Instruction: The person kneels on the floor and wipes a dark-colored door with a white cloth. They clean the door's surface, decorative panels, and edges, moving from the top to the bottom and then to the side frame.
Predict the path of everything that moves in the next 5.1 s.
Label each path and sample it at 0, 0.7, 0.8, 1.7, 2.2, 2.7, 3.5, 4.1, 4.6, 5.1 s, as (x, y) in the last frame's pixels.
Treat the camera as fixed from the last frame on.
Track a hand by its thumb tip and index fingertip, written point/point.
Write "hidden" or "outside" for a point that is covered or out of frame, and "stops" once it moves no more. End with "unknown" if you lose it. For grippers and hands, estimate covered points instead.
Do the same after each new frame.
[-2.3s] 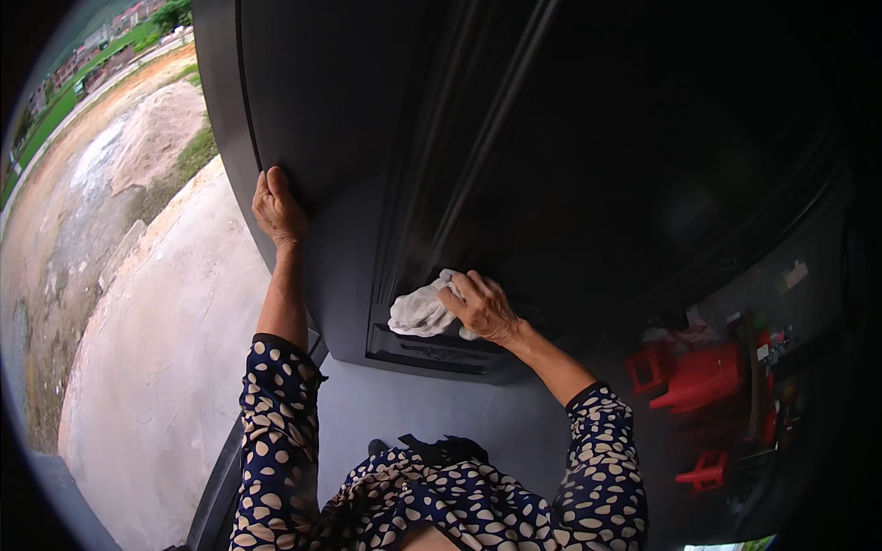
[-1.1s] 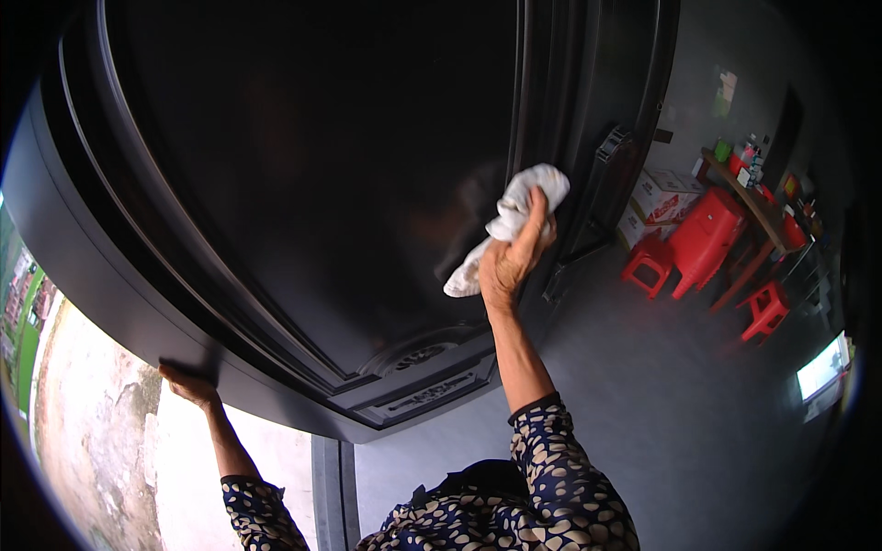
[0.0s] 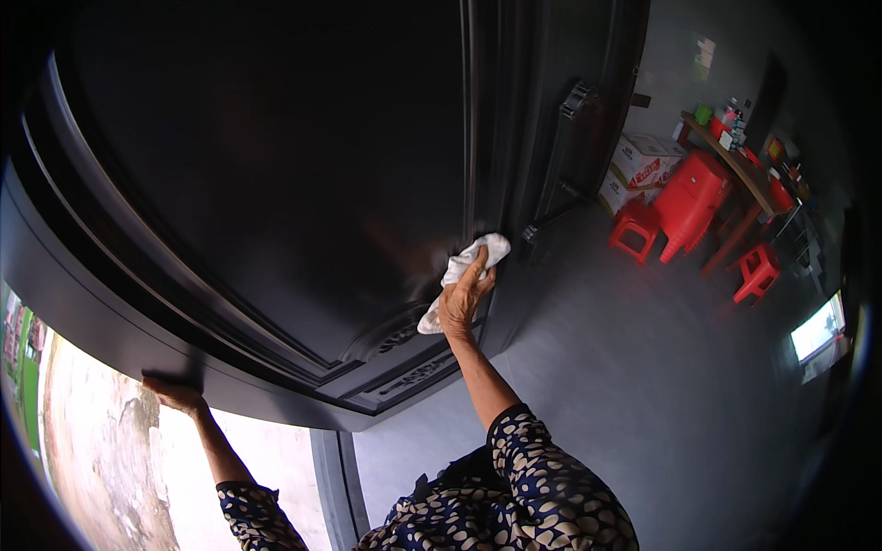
white cloth: (463, 277) (468, 260) (472, 284) (598, 99) (563, 158) (548, 90) (560, 180) (527, 271) (502, 227) (495, 251)
left hand: (143, 382)/(143, 364) (142, 384)/(145, 363) (143, 385)/(144, 365) (493, 252)/(488, 232) (534, 223)/(515, 230) (528, 224)/(509, 233) (537, 212)/(527, 198) (533, 272)/(501, 262) (523, 213)/(497, 190) (527, 256)/(532, 237)
right hand: (460, 282)/(483, 248) (463, 270)/(487, 231) (470, 289)/(490, 250) (596, 119)/(595, 87) (556, 166)/(560, 142) (535, 118)/(533, 98) (554, 193)/(559, 169) (526, 299)/(534, 271) (551, 199)/(531, 192) (565, 203)/(546, 186)

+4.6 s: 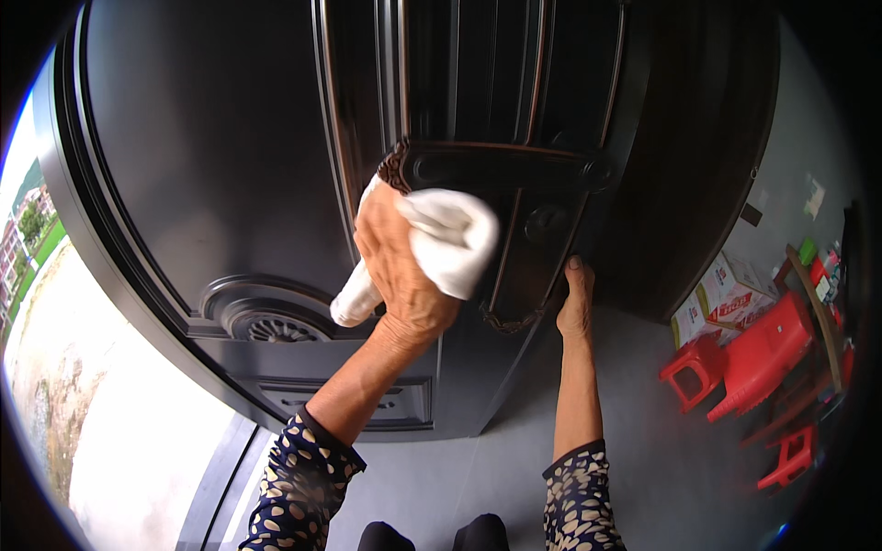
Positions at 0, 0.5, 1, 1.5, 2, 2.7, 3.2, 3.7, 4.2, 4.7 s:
white cloth: (430, 248) (444, 300) (455, 333) (492, 301) (456, 362) (424, 283) (429, 354) (395, 322) (376, 323) (364, 387)
left hand: (487, 246)/(432, 178) (500, 333)/(510, 303) (482, 341)/(511, 341) (538, 320)/(571, 305) (481, 373)/(497, 356) (450, 272)/(478, 249) (462, 374)/(463, 353) (422, 313)/(428, 308) (408, 326)/(423, 308) (373, 380)/(376, 370)
right hand: (571, 259)/(556, 248) (594, 277)/(585, 252) (585, 279)/(578, 251) (583, 297)/(565, 257) (588, 294)/(584, 263) (593, 294)/(594, 265) (593, 292)/(598, 263) unknown

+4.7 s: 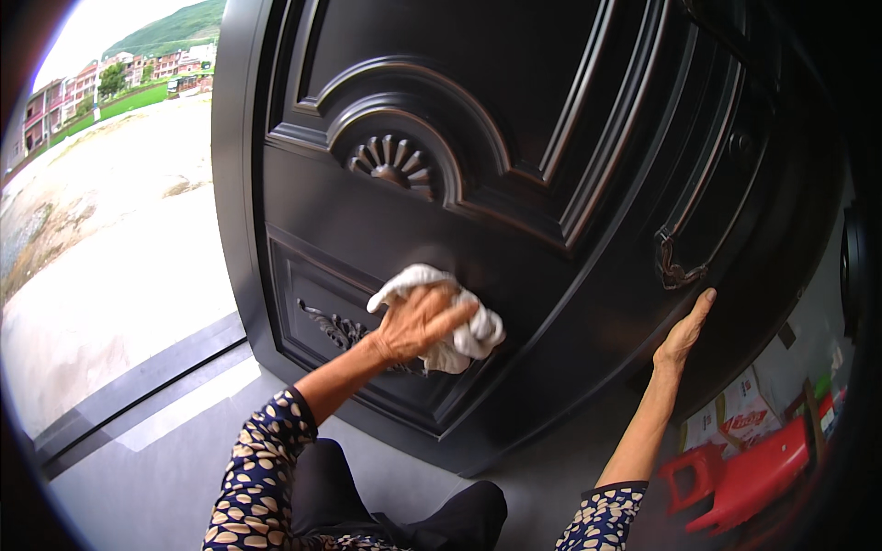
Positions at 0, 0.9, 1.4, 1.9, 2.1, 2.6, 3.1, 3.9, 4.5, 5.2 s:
white cloth: (441, 315) (464, 202) (366, 125) (419, 192) (487, 259) (469, 316) (335, 266) (379, 217) (437, 310) (296, 240)
left hand: (451, 314)/(473, 294) (491, 212)/(531, 180) (392, 128)/(382, 86) (440, 192)/(431, 161) (514, 271)/(529, 249) (488, 340)/(513, 327) (344, 258)/(333, 236) (410, 222)/(389, 201) (460, 331)/(472, 319) (302, 235)/(285, 224)
right hand: (715, 293)/(707, 288) (719, 297)/(711, 290) (723, 299)/(718, 292) (718, 296)/(714, 291) (718, 294)/(714, 291) (723, 306)/(725, 296) (728, 301)/(731, 295) (728, 300)/(732, 296) (726, 308)/(735, 291) (733, 303)/(738, 298)

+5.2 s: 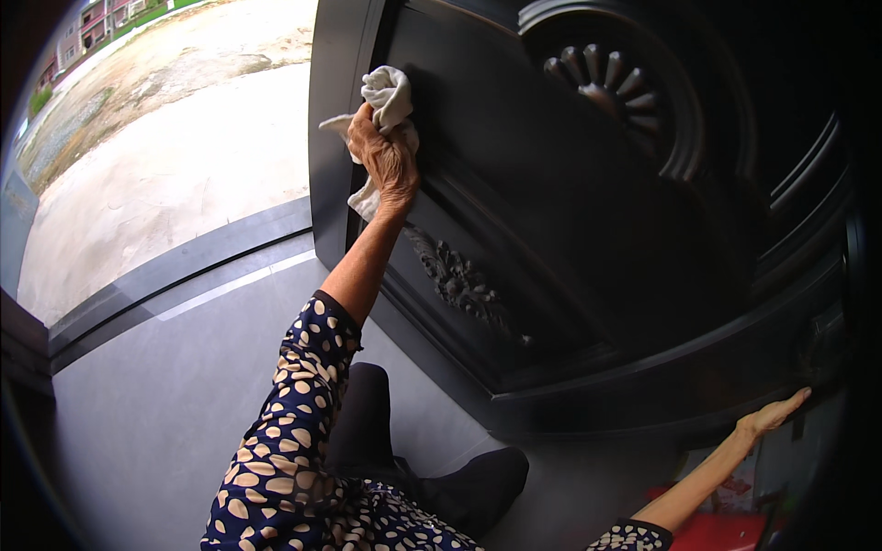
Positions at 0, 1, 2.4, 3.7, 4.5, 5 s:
white cloth: (382, 127) (461, 254) (460, 271) (429, 333) (461, 364) (466, 393)
left hand: (391, 122)/(371, 104) (470, 258)/(473, 247) (476, 268)/(453, 249) (435, 329)/(441, 325) (457, 370)/(459, 350) (446, 377)/(458, 369)
right hand: (803, 395)/(804, 387) (802, 390)/(804, 382) (823, 379)/(821, 378) (787, 307)/(790, 304) (793, 319)/(798, 312) (770, 322)/(783, 313)

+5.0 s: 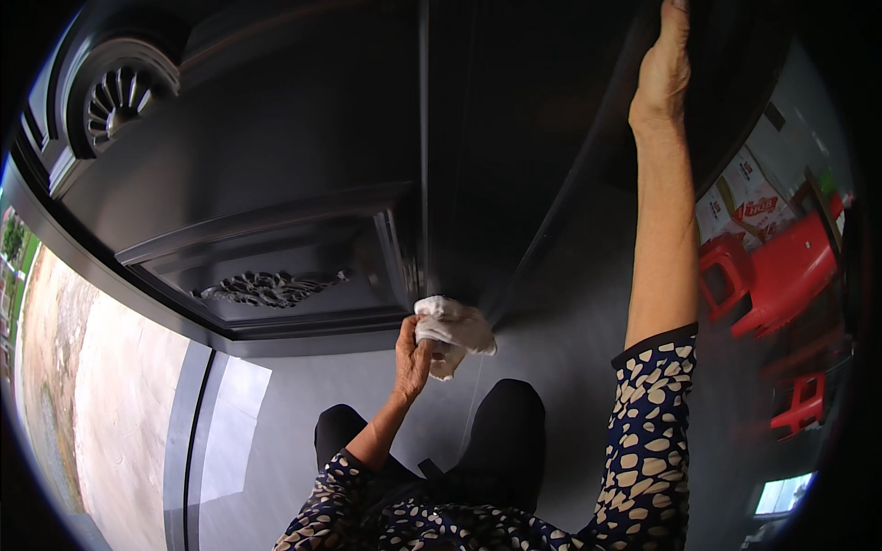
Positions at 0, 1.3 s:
white cloth: (452, 332) (484, 305)
left hand: (423, 336)/(425, 320) (419, 353)/(425, 353)
right hand: (644, 4)/(652, 0) (512, 280)/(534, 268)

